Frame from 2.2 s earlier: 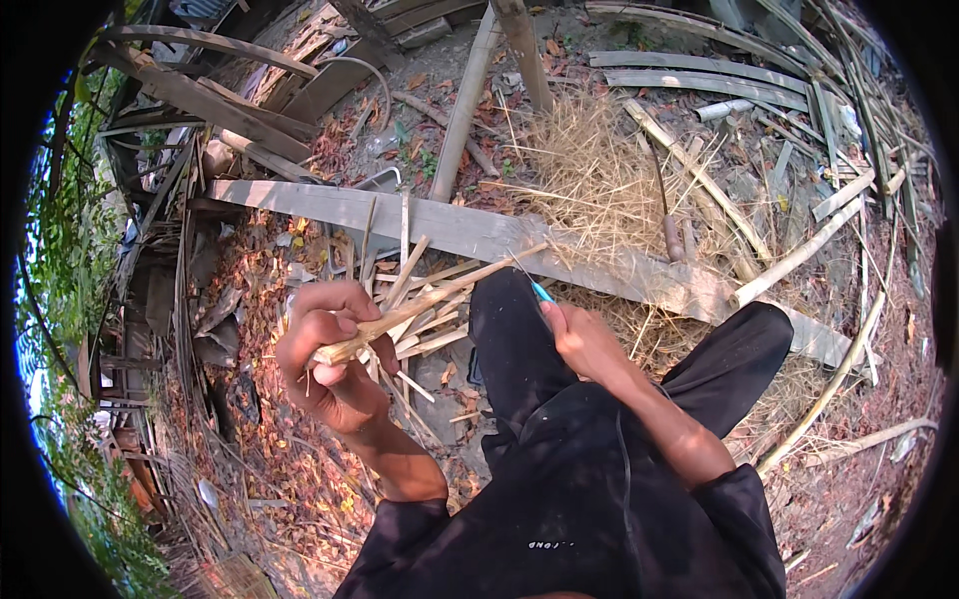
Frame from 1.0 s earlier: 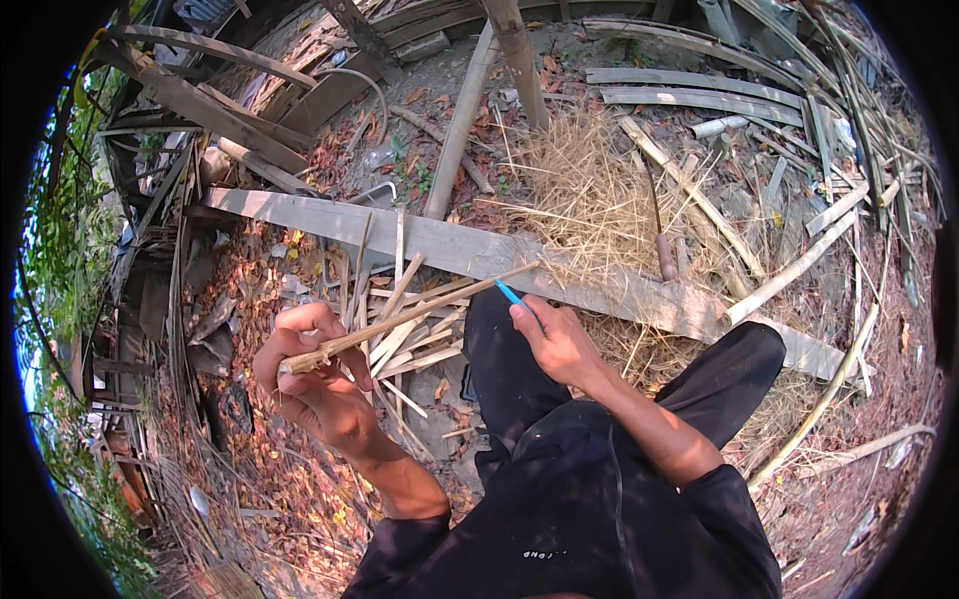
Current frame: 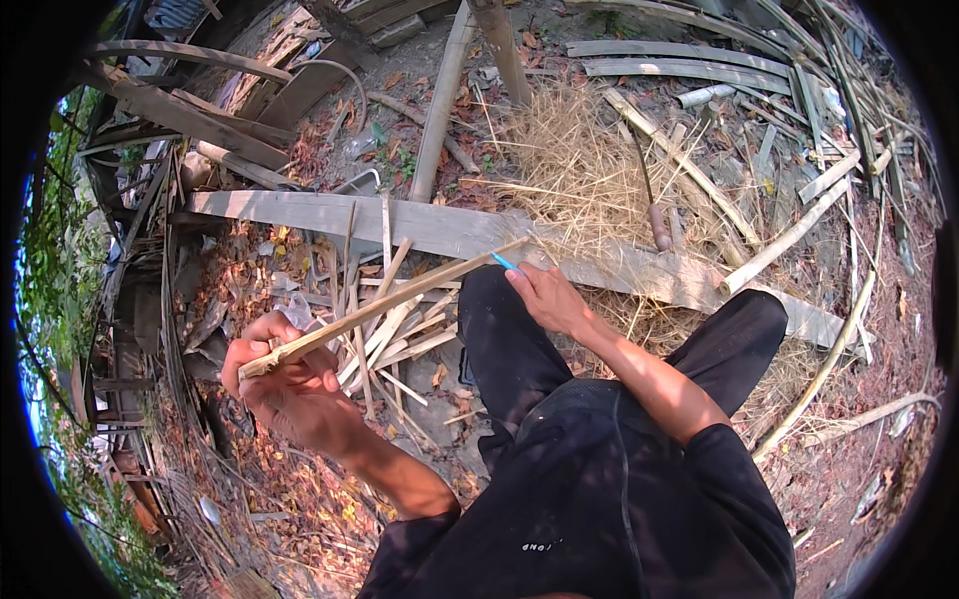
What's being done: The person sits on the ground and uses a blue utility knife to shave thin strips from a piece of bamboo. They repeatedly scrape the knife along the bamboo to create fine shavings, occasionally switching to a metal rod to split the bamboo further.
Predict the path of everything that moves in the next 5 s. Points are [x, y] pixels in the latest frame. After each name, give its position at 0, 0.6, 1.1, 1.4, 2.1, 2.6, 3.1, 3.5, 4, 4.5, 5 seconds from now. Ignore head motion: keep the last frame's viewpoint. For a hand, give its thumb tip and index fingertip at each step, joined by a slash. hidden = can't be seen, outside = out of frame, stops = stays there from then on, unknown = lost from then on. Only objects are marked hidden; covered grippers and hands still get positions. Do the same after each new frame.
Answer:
long flat bamboo strip: [378, 305] [381, 306] [379, 303] [370, 303] [370, 313] [368, 294] [367, 290] [369, 299] [395, 297] [395, 284] [377, 276]
blue utility knife: [501, 259] [546, 259] [504, 263] [508, 258] [558, 284] [430, 308] [454, 294] [458, 278] [506, 263] [517, 260] [508, 257]
left hand: [237, 394]/[253, 340] [231, 394]/[249, 343] [232, 390]/[252, 339] [232, 367]/[254, 329] [250, 361]/[262, 324] [265, 350]/[288, 299] [263, 342]/[285, 290] [266, 355]/[286, 299] [281, 360]/[301, 298] [258, 346]/[283, 285] [235, 306]/[254, 264]
right hand: [528, 280]/[536, 284] [537, 278]/[551, 274] [513, 282]/[527, 284] [523, 278]/[533, 289] [559, 288]/[569, 302] [458, 338]/[475, 336] [479, 327]/[493, 322] [481, 320]/[498, 322] [528, 301]/[536, 315] [530, 283]/[536, 299] [525, 282]/[538, 293]

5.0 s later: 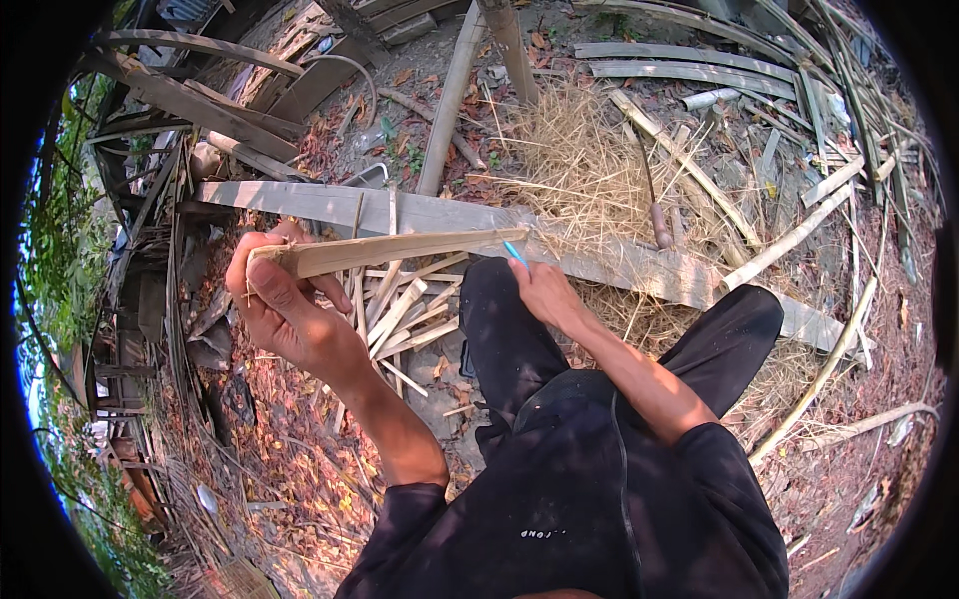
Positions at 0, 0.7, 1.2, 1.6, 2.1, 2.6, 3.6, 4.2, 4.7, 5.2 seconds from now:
long flat bamboo strip: [384, 249] [395, 256] [414, 252] [415, 257] [421, 262] [421, 257] [425, 257] [420, 259] [428, 269] [451, 295]
blue utility knife: [511, 249] [514, 266] [486, 267] [498, 244] [499, 256] [501, 254] [567, 280] [528, 247] [548, 257] [555, 261]
left hand: [249, 269]/[269, 234] [273, 297]/[298, 254] [282, 306]/[303, 259] [266, 317]/[286, 260] [257, 331]/[268, 271] [246, 321]/[260, 269] [253, 309]/[273, 256] [249, 324]/[256, 269] [256, 365]/[270, 299] [320, 446]/[337, 383]
right hand: [527, 273]/[539, 285] [520, 289]/[533, 299] [507, 289]/[523, 307] [520, 276]/[526, 288] [521, 277]/[531, 294] [512, 270]/[520, 284] [562, 293]/[572, 296] [537, 272]/[544, 278] [550, 264]/[559, 283] [555, 271]/[561, 285]

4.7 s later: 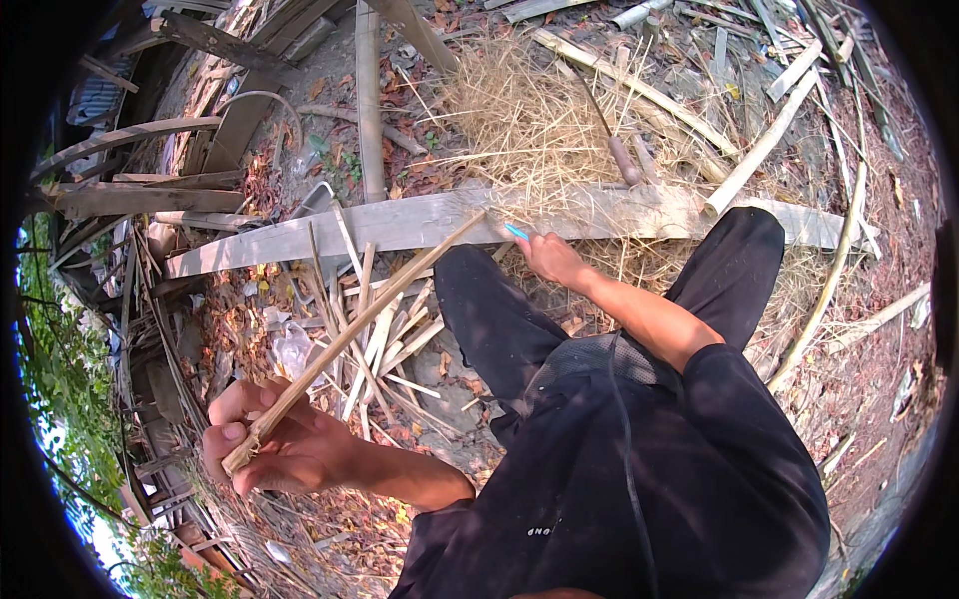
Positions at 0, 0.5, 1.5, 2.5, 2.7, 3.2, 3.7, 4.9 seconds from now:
long flat bamboo strip: [355, 328] [386, 352] [372, 369] [344, 348] [340, 334] [331, 328] [329, 332] [327, 345]
blue utility knife: [512, 229] [518, 235] [438, 417] [481, 266] [390, 359] [480, 294] [399, 330] [525, 264]
left hand: [230, 494]/[218, 420] [311, 546]/[304, 483] [336, 545]/[323, 468] [270, 486]/[245, 419] [252, 468]/[245, 401] [236, 458]/[228, 398] [222, 452]/[208, 396] [219, 452]/[203, 399]
right hand: [516, 237]/[532, 252] [520, 247]/[532, 257] [486, 426]/[508, 411] [494, 293]/[521, 307] [449, 394]/[472, 382] [501, 314]/[524, 330] [439, 357]/[462, 353] [517, 261]/[535, 290]

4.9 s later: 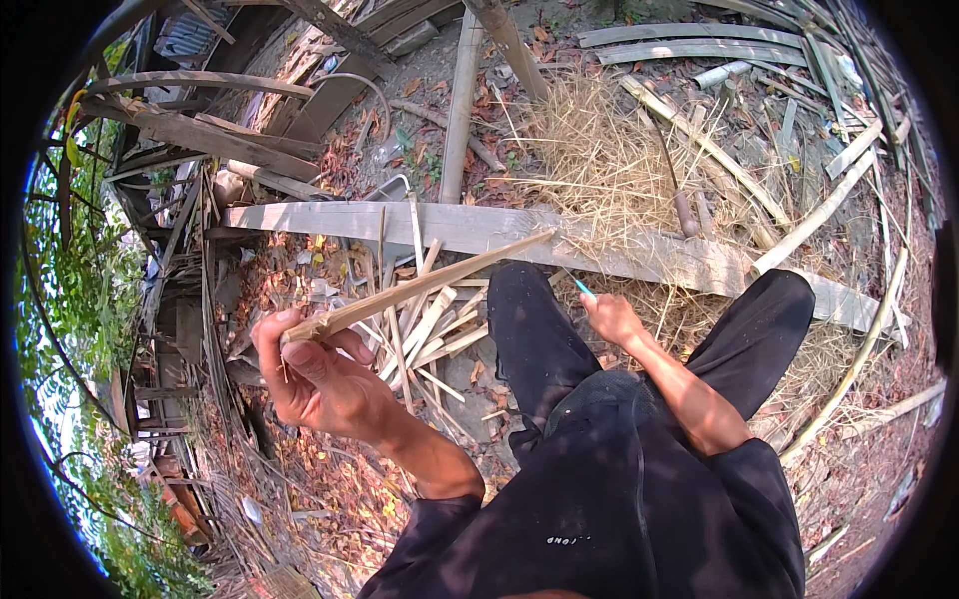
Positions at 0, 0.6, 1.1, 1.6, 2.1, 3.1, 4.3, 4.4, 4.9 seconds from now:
long flat bamboo strip: [415, 288] [416, 281] [423, 285] [427, 280] [439, 280] [441, 289] [426, 287] [433, 288] [432, 303]
blue utility knife: [580, 286] [505, 285] [554, 278] [443, 321] [445, 314] [550, 271] [537, 251] [519, 262] [566, 255]
left hand: [282, 349]/[278, 304] [285, 351]/[285, 304] [280, 364]/[277, 318] [298, 345]/[303, 307] [316, 335]/[326, 305] [316, 329]/[318, 292] [271, 379]/[271, 326] [272, 383]/[270, 331] [280, 405]/[277, 355]
right hand: [574, 281]/[584, 313] [513, 317]/[529, 318] [557, 286]/[572, 310] [468, 360]/[490, 355] [463, 355]/[490, 352] [548, 287]/[564, 310] [552, 271]/[564, 294] [537, 274]/[550, 293] [580, 275]/[588, 298]

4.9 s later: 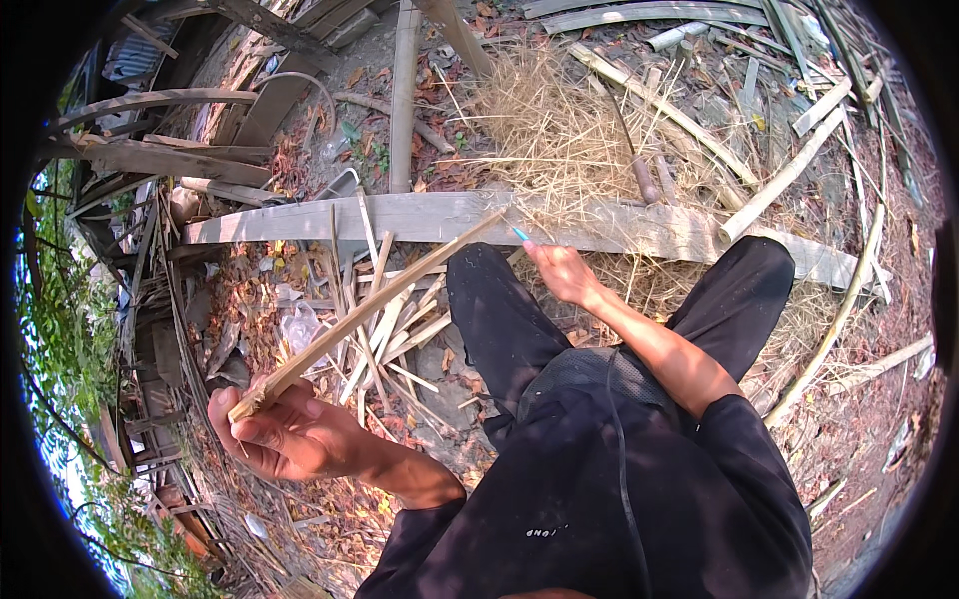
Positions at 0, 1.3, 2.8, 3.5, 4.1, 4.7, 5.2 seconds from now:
long flat bamboo strip: [364, 311] [368, 303] [370, 305] [376, 303] [374, 303] [373, 312] [377, 340]
blue utility knife: [520, 234] [511, 234] [487, 260] [486, 245] [521, 227] [527, 225] [500, 258]
left hand: [229, 440]/[220, 388] [228, 427]/[216, 371] [233, 440]/[222, 388] [229, 449]/[216, 393] [226, 443]/[220, 396] [240, 455]/[219, 401] [281, 484]/[266, 445]
right hand: [537, 254]/[548, 277] [515, 248]/[534, 261] [504, 281]/[522, 288] [504, 261]/[517, 270] [519, 245]/[532, 246] [525, 232]/[545, 244] [506, 275]/[526, 290]

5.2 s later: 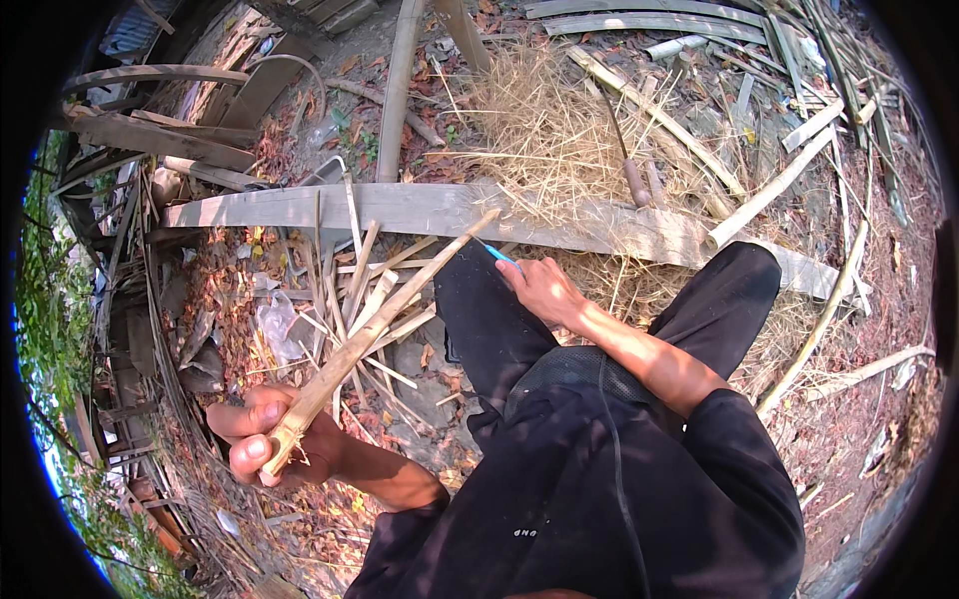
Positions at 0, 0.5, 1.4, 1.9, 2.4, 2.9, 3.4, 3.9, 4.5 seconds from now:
long flat bamboo strip: [376, 328] [376, 324] [358, 318] [353, 305] [359, 296] [359, 294] [353, 286] [359, 298] [341, 286]
blue utility knife: [493, 252] [456, 281] [434, 282] [525, 243] [532, 244] [486, 237] [473, 241] [483, 225] [441, 259]
left hand: [269, 486]/[252, 441] [278, 479]/[256, 443] [244, 456]/[232, 406] [295, 465]/[220, 404] [225, 452]/[205, 399] [205, 447]/[195, 392] [196, 417]/[191, 379] [204, 418]/[203, 373] [192, 398]/[196, 351]
right hand: [498, 270]/[517, 286] [470, 292]/[490, 295] [453, 304]/[478, 309] [531, 257]/[548, 280] [531, 253]/[544, 274] [490, 259]/[505, 259] [490, 258]/[511, 261] [504, 242]/[520, 251] [464, 293]/[482, 294]

